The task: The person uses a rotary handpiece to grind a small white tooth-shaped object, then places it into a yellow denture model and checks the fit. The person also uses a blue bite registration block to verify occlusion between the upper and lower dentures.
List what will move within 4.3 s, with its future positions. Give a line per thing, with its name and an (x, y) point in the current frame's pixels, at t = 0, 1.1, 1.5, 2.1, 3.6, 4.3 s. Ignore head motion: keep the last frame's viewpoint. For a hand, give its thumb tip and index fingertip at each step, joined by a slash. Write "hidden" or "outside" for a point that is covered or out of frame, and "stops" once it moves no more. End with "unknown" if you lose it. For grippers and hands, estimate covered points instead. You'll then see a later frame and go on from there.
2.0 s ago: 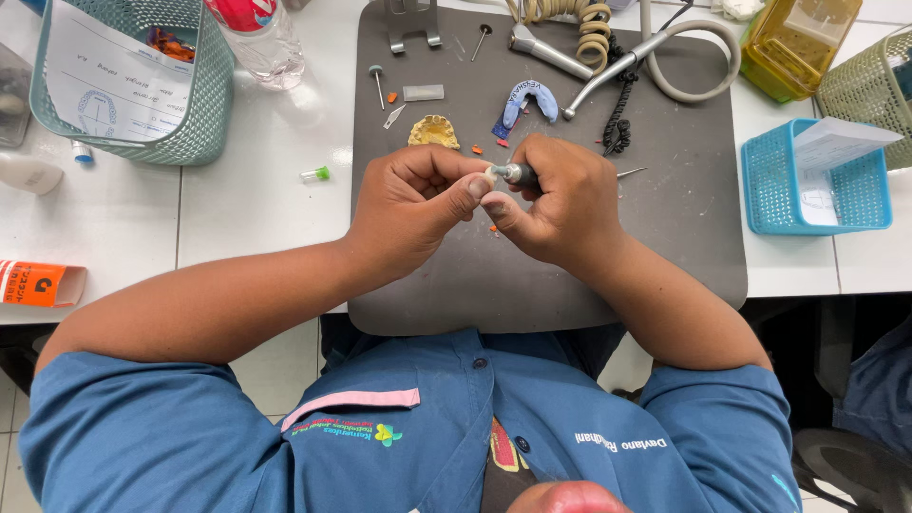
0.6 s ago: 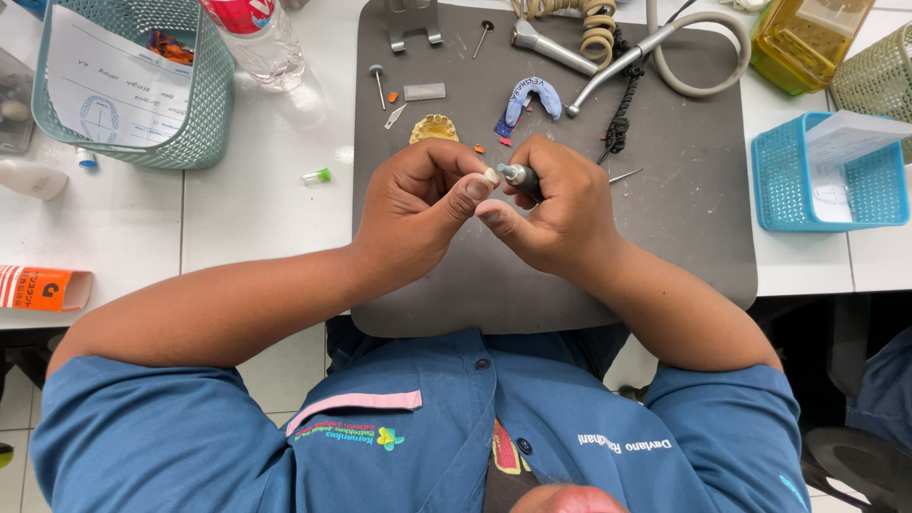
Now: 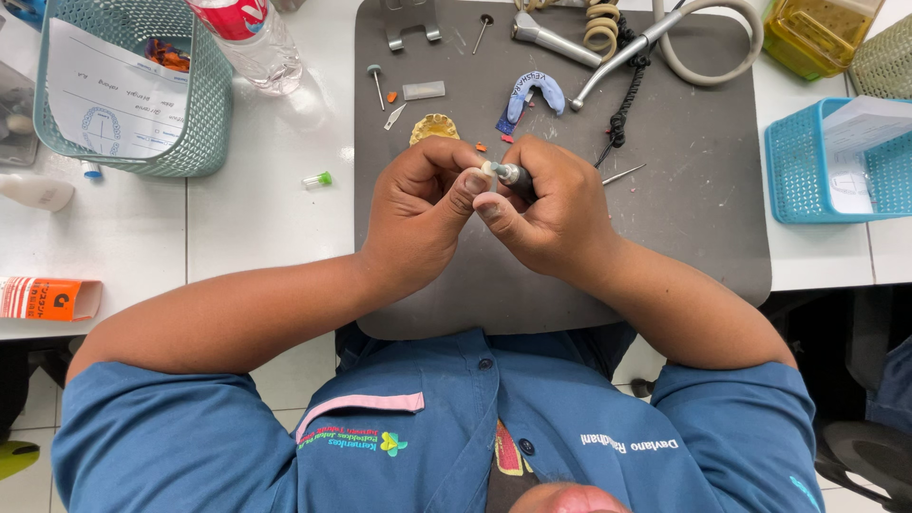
black rotary micromotor handpiece: (519, 178) (517, 177) (518, 177) (532, 193) (525, 200) (525, 207)
small white tooth crown: (487, 177) (486, 174) (486, 175) (491, 199) stops
left hand: (474, 183)/(482, 175) (474, 181)/(482, 173) (474, 182)/(483, 176) (481, 207)/(481, 199) (490, 209)/(486, 204) (481, 210)/(485, 199)
right hand: (473, 205)/(511, 193) (473, 202)/(512, 190) (476, 204)/(512, 190) (469, 235)/(526, 193) stops

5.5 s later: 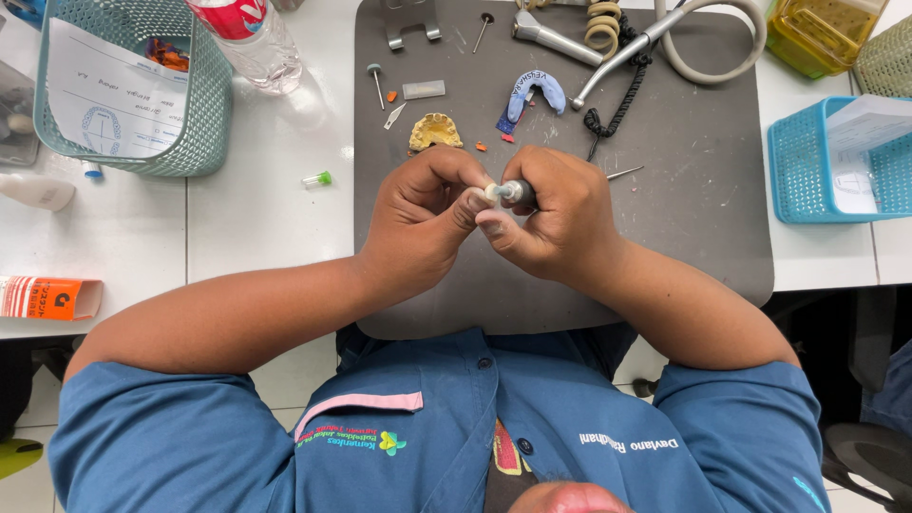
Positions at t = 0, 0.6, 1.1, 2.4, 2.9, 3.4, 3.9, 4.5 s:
black rotary micromotor handpiece: (522, 194) (524, 203) (557, 205) (566, 220) (547, 192) (538, 201) stops
small white tooth crown: (492, 191) (492, 187) (485, 172) (499, 196) (498, 212) stops
left hand: (478, 203)/(485, 193) (478, 202)/(484, 192) (472, 179)/(479, 185) (499, 213)/(494, 204) (499, 227)/(484, 218) stops
right hand: (475, 220)/(518, 197) (475, 215)/(516, 200) (500, 193)/(513, 161) (508, 200)/(510, 187) (493, 233)/(547, 194) (488, 236)/(542, 203) (489, 237)/(540, 209) (490, 236)/(540, 211)

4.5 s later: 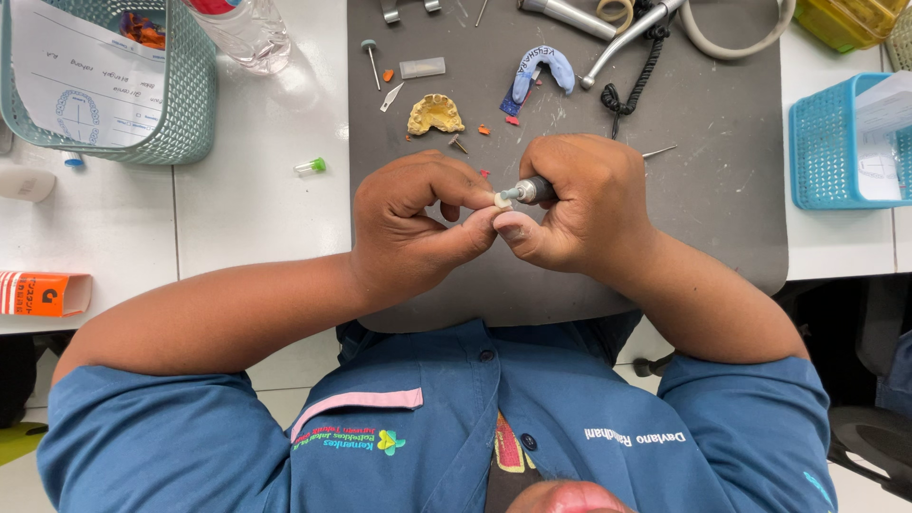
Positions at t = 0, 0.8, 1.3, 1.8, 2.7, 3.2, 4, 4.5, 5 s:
black rotary micromotor handpiece: (540, 190) (536, 193) (536, 193) (537, 189) (531, 126) (577, 151) stops
small white tooth crown: (502, 201) (500, 203) (499, 202) (497, 194) (459, 149) (486, 146) (549, 122) (580, 110) (580, 110)
silver angled dental handpiece with hose: (627, 34) (627, 34) (627, 34) (627, 34) (627, 34) (627, 34) (627, 34) (639, 36) outside
left hand: (501, 222)/(487, 209) (501, 225)/(483, 216) (502, 224)/(482, 216) (498, 216)/(478, 210) (465, 181)/(447, 170) (485, 168)/(478, 168) (407, 40)/(403, 40) (441, 123)/(442, 74) (445, 125)/(445, 83)
right hand: (487, 228)/(541, 198) (485, 229)/(539, 194) (483, 227)/(540, 195) (482, 222)/(542, 189) (532, 147)/(533, 107) (505, 168)/(506, 137) (554, 63)/(549, 50) (678, 23)/(675, 3) (577, 74)/(589, 48)

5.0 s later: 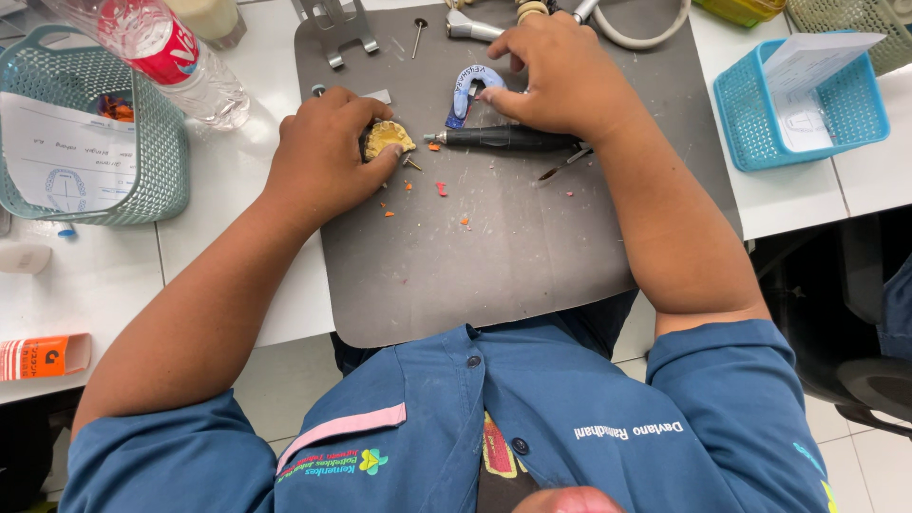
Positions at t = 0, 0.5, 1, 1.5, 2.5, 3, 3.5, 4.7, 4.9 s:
small white tooth crown: (515, 123) (515, 123) (515, 123) (493, 130) (432, 150) (430, 157) (427, 164) (432, 184) (434, 191)
yellow dental model: (388, 138) (384, 143) (388, 138) (383, 144) (404, 161) (412, 171) (411, 175) (406, 175) (406, 182)
blue U-shaped bite block: (476, 81) (490, 103) stops
silver angled dental handpiece with hose: (583, 11) (546, 51) (606, 59) (591, 60) stops
left hand: (391, 154)/(384, 119) (390, 159)/(383, 127) (389, 158)/(385, 121) (387, 160)/(378, 134) (401, 153)/(416, 123) (405, 158)/(430, 133) (399, 157)/(431, 139) (420, 196)/(423, 155) (427, 218)/(415, 166)
right hand: (501, 92)/(507, 70) (574, 47)/(546, 30) (616, 17)/(601, 16) (525, 127)/(514, 120) (444, 167)/(449, 148) (443, 169)/(439, 159) (432, 168)/(432, 157) (457, 189)/(443, 181) (447, 188)/(446, 162)

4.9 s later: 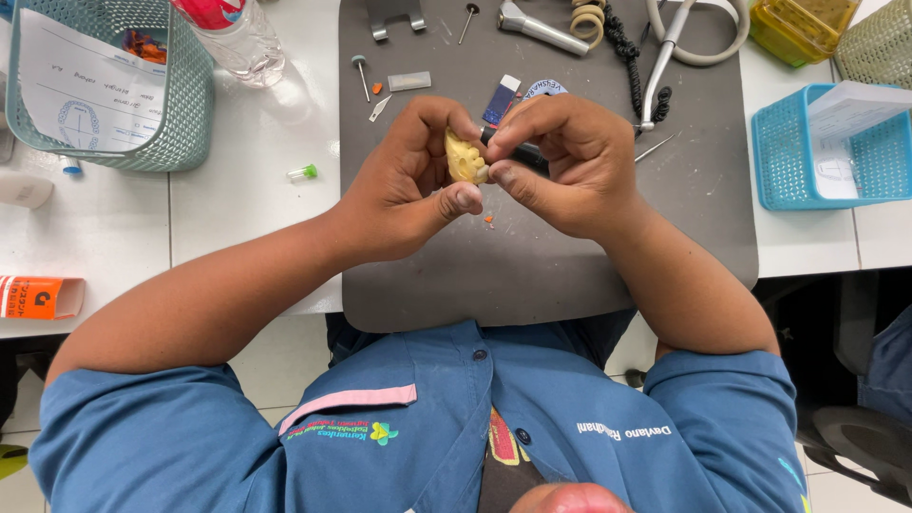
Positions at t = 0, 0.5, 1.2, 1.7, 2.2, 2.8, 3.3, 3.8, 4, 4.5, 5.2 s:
yellow dental model: (465, 158) (463, 150) (459, 196) (458, 195) (464, 184) (486, 187) (486, 200) (486, 204) (488, 205) (488, 210) (433, 197)
left hand: (475, 200)/(469, 143) (468, 172)/(489, 127) (446, 148)/(492, 204) (445, 142)/(501, 200) (424, 121)/(483, 189) (475, 197)/(464, 234) (478, 218)/(485, 232) (479, 221)/(505, 227) (478, 222)/(506, 228) (479, 230)/(506, 232) (375, 187)/(470, 138)
right hand: (498, 172)/(505, 144) (499, 161)/(513, 135) (475, 208)/(478, 166) (472, 208)/(476, 171) (462, 227)/(441, 135) (487, 263)/(456, 165) (479, 274)/(461, 189) (481, 269)/(446, 191) (491, 275)/(447, 195) (506, 271)/(451, 197) (446, 212)/(454, 192)

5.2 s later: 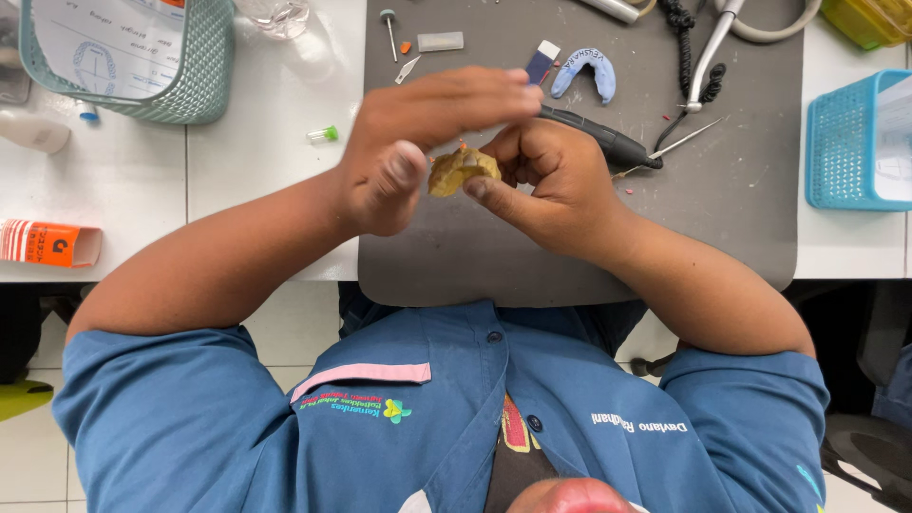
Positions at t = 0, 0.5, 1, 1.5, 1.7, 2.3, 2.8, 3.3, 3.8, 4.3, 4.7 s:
small white tooth crown: hidden hidden hidden hidden hidden hidden hidden (520, 141) (519, 147) (526, 159) (517, 161)
yellow dental model: (463, 171) (476, 191) (480, 181) (494, 166) (493, 169) (488, 166) (496, 160) (501, 153) (502, 156) (506, 147) (510, 142)
left hand: (414, 158)/(516, 109) (440, 188)/(529, 179) (444, 187)/(536, 158) (507, 192)/(534, 138) (497, 198)/(536, 152) (494, 195)/(530, 153) (506, 192)/(539, 133) (497, 193)/(463, 157) (498, 194)/(461, 165) (496, 164)/(510, 134) (489, 147)/(512, 114)
right hand: (475, 189)/(485, 168) (462, 203)/(463, 183) (472, 195)/(474, 180) (511, 179)/(524, 167) (507, 184)/(528, 172) (510, 178)/(521, 184) (512, 182)/(523, 178) (516, 183)/(534, 179) (515, 188)/(539, 183) (513, 169)/(533, 144) (513, 153)/(532, 120)

